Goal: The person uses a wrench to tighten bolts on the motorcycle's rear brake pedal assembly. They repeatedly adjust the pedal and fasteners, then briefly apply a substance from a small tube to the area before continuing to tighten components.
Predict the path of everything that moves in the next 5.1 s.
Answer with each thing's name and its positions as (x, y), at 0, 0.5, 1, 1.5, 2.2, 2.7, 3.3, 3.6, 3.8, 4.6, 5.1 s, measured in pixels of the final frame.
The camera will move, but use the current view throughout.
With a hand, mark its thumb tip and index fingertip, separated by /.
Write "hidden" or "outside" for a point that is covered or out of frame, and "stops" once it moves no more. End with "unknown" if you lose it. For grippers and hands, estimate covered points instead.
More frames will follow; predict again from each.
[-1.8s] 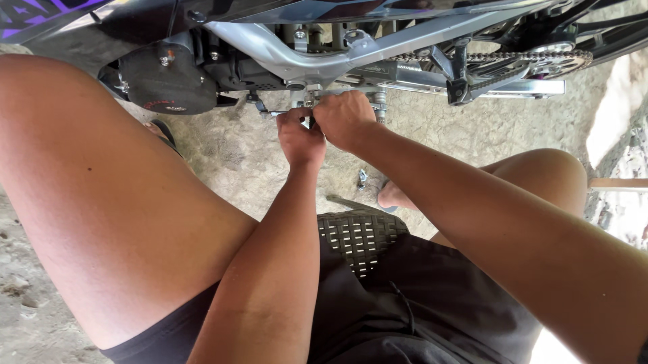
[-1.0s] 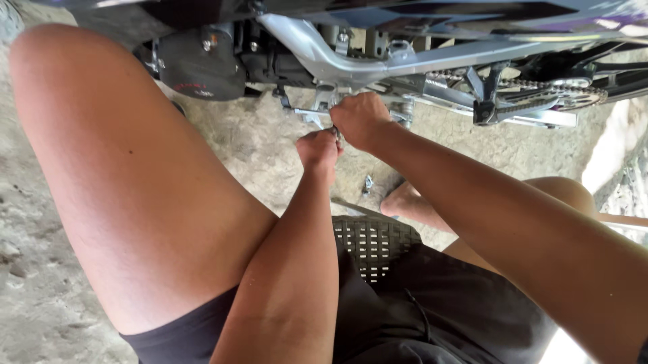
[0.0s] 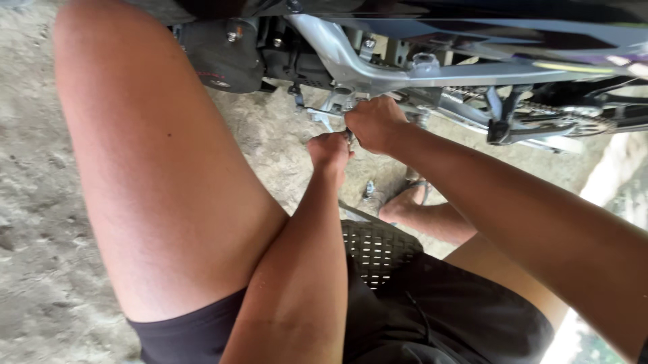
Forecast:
right hand: (368, 129)/(367, 129) (364, 131)/(363, 131) (361, 135)/(358, 132) (366, 130)/(366, 133) (371, 139)/(360, 127) (378, 149)/(346, 117) (386, 147)/(354, 117) (380, 147)/(349, 117) (398, 147)/(366, 117) (378, 147)/(371, 135) (381, 146)/(377, 138)

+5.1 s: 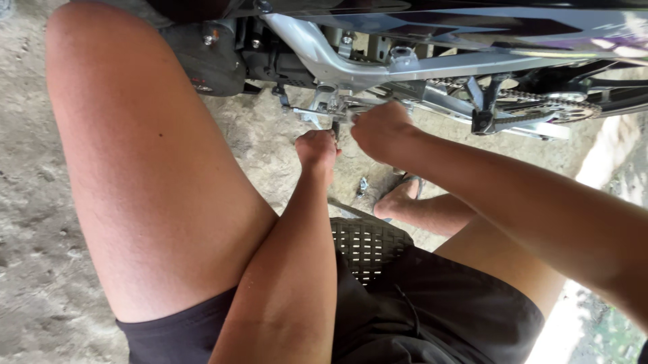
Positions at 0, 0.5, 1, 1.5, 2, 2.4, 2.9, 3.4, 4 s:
small silver wrench: (346, 117) (347, 118) (358, 129) (364, 128) (366, 130) (363, 138) (377, 126) (378, 123) (376, 118)
small metal hex key: (336, 144) (337, 144) (338, 144) (340, 144) (356, 148) (351, 148) (359, 134) stops
left hand: (329, 133)/(333, 138) (330, 134)/(332, 140) (332, 133)/(336, 138) (330, 131)/(337, 132) (354, 129)/(360, 123) (350, 135)/(352, 132) (358, 131)/(355, 122) (358, 134)/(363, 123) (357, 127)/(359, 126)
right hand: (377, 144)/(373, 137) (379, 145)/(372, 137) (379, 151)/(369, 135) (386, 154)/(365, 126) (386, 161)/(389, 155) (382, 161)/(372, 151) (375, 131)/(375, 131) (382, 125)/(381, 126) (377, 121)/(377, 118)

